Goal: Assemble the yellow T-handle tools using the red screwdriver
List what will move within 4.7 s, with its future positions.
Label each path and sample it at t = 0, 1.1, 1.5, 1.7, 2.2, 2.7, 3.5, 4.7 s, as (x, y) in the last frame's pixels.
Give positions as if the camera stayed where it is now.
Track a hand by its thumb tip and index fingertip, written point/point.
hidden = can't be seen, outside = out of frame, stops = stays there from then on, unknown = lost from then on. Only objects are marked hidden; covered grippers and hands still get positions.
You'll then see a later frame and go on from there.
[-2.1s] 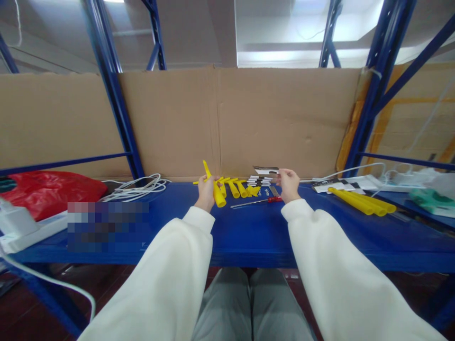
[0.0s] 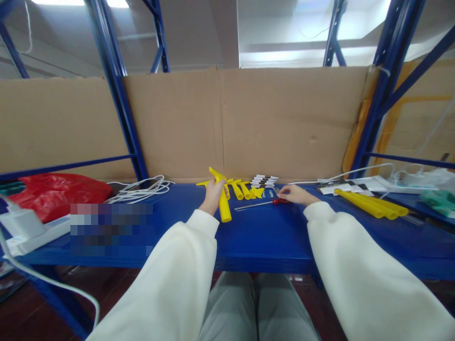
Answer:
yellow T-handle scraper: (223, 196) (225, 207) stops
red-handled screwdriver: (269, 203) (272, 194) (272, 193) (273, 193) (273, 193) (271, 195) stops
left hand: (228, 181)/(223, 177) (234, 198)/(234, 201) (234, 198)/(234, 200) (234, 199)/(234, 200) (233, 201)/(233, 204) (232, 201)/(235, 201) (232, 202)/(232, 205) (231, 204)/(231, 205)

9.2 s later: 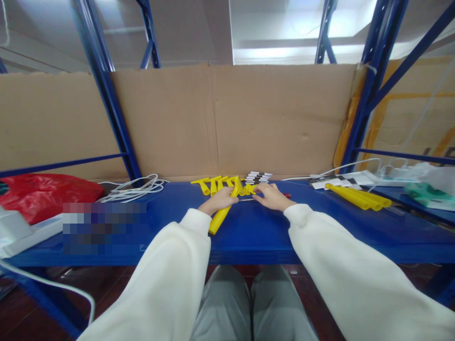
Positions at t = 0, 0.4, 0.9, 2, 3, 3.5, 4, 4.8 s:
yellow T-handle scraper: (225, 207) (228, 208) (225, 206) (226, 208) (252, 195) (251, 193) (243, 194) (230, 196)
left hand: (235, 200)/(238, 198) (238, 202)/(240, 201) (234, 197)/(237, 195) (237, 199)/(237, 198) (258, 186)/(258, 187) (256, 181)/(258, 183) unknown
right hand: (254, 194)/(252, 193) (247, 193)/(247, 195) (254, 188)/(253, 191) (269, 189)/(267, 191) (270, 190)/(266, 192) (267, 190)/(263, 193) (265, 193)/(258, 196) (264, 191)/(258, 192)

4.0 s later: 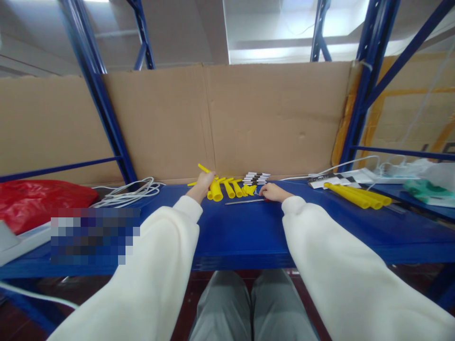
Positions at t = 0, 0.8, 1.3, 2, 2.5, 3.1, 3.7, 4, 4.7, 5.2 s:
yellow T-handle scraper: (241, 196) (228, 198) (219, 196) (212, 201) (213, 203) stops
red-handled screwdriver: (259, 200) (259, 200) (259, 200) (258, 202) (260, 201) (258, 191) stops
right hand: (264, 194)/(257, 197) (263, 192)/(257, 193) (263, 194)/(257, 195) (259, 201)/(263, 202) (264, 204)/(267, 201) (262, 195)/(264, 194) (261, 194)/(264, 194) (262, 195)/(265, 194) (265, 193)/(263, 190) (265, 193)/(264, 194)

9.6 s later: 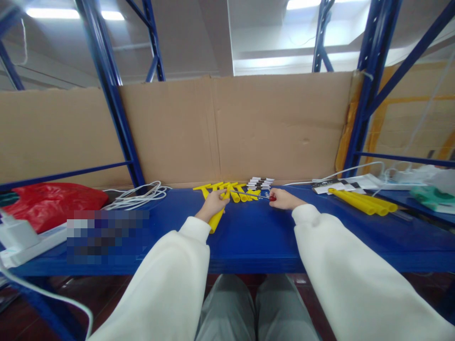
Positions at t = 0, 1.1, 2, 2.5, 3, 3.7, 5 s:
yellow T-handle scraper: (219, 209) (220, 208) (230, 209) (231, 209) stops
red-handled screwdriver: (265, 198) (265, 204) (270, 207) stops
left hand: (228, 199)/(227, 190) (228, 196)/(227, 186) (243, 202)/(248, 191) (245, 201)/(249, 192) (245, 202)/(250, 191) (244, 199)/(249, 189) (245, 194)/(244, 184)
right hand: (271, 204)/(269, 200) (269, 207)/(269, 206) (249, 194)/(248, 196) (249, 194)/(251, 197) (246, 192)/(252, 195) (248, 193)/(254, 196) (272, 188)/(270, 191)

